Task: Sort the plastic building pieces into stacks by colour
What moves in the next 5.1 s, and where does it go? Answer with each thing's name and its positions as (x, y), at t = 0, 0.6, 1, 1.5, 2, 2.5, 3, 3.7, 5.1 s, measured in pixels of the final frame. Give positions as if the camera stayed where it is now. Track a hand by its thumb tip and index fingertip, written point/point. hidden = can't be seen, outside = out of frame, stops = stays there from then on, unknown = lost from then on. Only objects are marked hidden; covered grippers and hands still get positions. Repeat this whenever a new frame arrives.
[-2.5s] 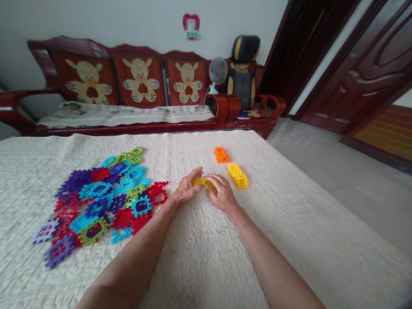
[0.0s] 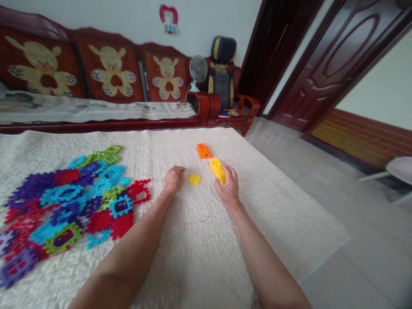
yellow square building piece: (194, 179) (195, 177) (197, 172) (206, 171) (219, 171) hidden hidden hidden hidden
left hand: (180, 172)/(185, 171) (189, 172)/(191, 174) (194, 175)/(195, 177) (198, 180)/(200, 177) (193, 176)/(195, 173) (181, 188)/(186, 189) (130, 206)/(133, 193) (129, 206)/(124, 189) (132, 193)/(135, 188)
right hand: (216, 180)/(219, 167) (196, 182)/(194, 171) (196, 178)/(201, 167) (201, 174)/(207, 165) (218, 179)/(226, 172) (198, 189)/(197, 183) (185, 189)/(187, 183) stops

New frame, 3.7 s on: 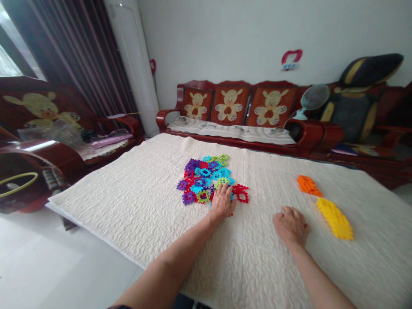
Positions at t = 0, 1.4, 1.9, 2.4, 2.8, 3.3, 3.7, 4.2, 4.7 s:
left hand: (234, 200)/(233, 187) (239, 192)/(239, 190) (244, 196)/(241, 190) (243, 194)/(242, 192) (240, 193)/(244, 190) (240, 192)/(244, 190) (241, 191)/(245, 188) (237, 188)/(241, 181) (239, 188)/(241, 188)

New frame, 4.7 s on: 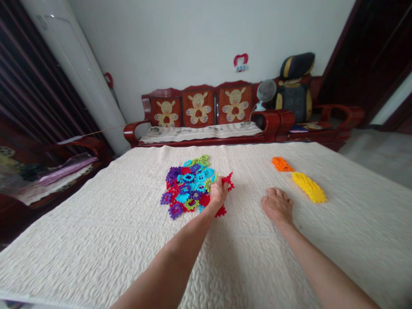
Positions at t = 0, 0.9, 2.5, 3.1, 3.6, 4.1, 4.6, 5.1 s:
red frame piece with oval hole: (228, 182) (230, 186) hidden (203, 167) (205, 169) (216, 178) (228, 188) (253, 180)
right hand: (269, 196)/(268, 193) (269, 196)/(268, 193) (268, 197)/(268, 195) (268, 197)/(267, 193) (226, 189)/(224, 183) (226, 185)/(227, 180) (227, 187)/(226, 184) (253, 175)/(258, 171)

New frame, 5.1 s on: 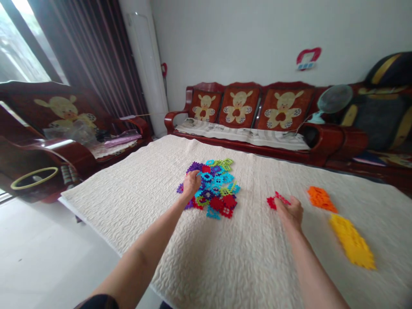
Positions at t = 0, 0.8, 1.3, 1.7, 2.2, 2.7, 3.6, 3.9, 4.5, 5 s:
red pointed openwork piece: hidden (191, 183) (196, 180) (201, 177) (206, 172) (259, 190) (262, 192) stops
solid red square piece: (206, 169) (206, 169) (206, 169) (206, 169) (206, 169) (206, 169) (213, 166) (243, 186) (250, 197) (250, 197)
left hand: (198, 176)/(199, 171) (191, 176)/(190, 171) (192, 177)/(196, 174) (201, 176)/(200, 172) (205, 173)/(204, 167) (238, 175)/(240, 170) (217, 163)/(217, 163) (225, 165)/(224, 163) (188, 189)/(189, 183) (185, 189)/(185, 183)
right hand: (275, 197)/(284, 195) (271, 211)/(272, 205) (271, 211)/(271, 204) (271, 211)/(270, 205) (284, 215)/(285, 208) (283, 218)/(283, 212) (283, 217)/(283, 213) (283, 218)/(283, 212) (271, 213)/(268, 202) (214, 206)/(217, 197)

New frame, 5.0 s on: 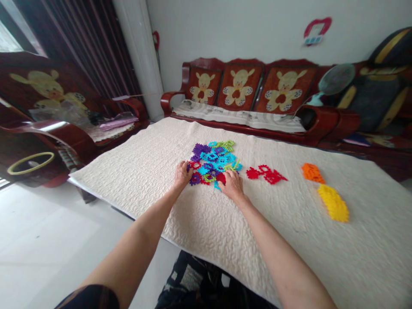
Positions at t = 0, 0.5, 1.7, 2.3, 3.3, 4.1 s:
solid red square piece: (221, 179) (221, 178) (223, 177) (238, 175) (239, 179) (240, 179)
red openwork square piece: (194, 167) (196, 166) (184, 171) (185, 166) (198, 174) (196, 169)
left hand: (191, 169)/(191, 163) (191, 167)/(192, 163) (183, 173)/(184, 174) (183, 167)/(185, 167) (196, 175)/(195, 176) (193, 173)/(195, 171)
right hand: (220, 182)/(222, 174) (219, 182)/(222, 175) (220, 181)/(223, 172) (233, 177)/(242, 168) (234, 182)/(241, 173) (235, 181)/(242, 173)

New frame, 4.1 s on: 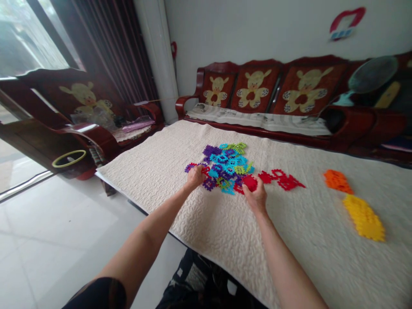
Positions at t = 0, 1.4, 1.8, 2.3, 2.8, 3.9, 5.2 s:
solid red square piece: (250, 183) (249, 184) (283, 178) (285, 187) stops
red openwork square piece: (205, 170) (244, 188) (280, 180) hidden hidden hidden hidden
red lattice building piece: (192, 167) (192, 167) (192, 167) (192, 167) (192, 170) (205, 179) (212, 181)
left hand: (202, 173)/(204, 171) (241, 182)/(243, 185) (224, 177)/(228, 175) (194, 165)/(194, 161) (192, 167)/(193, 162) (209, 179)/(210, 180) (207, 183)/(212, 177)
right hand: (244, 184)/(253, 176) (249, 184)/(247, 181) (280, 176)/(289, 172) (265, 194)/(262, 185) (265, 194)/(261, 188) (242, 193)/(245, 187) (248, 189)/(249, 178)

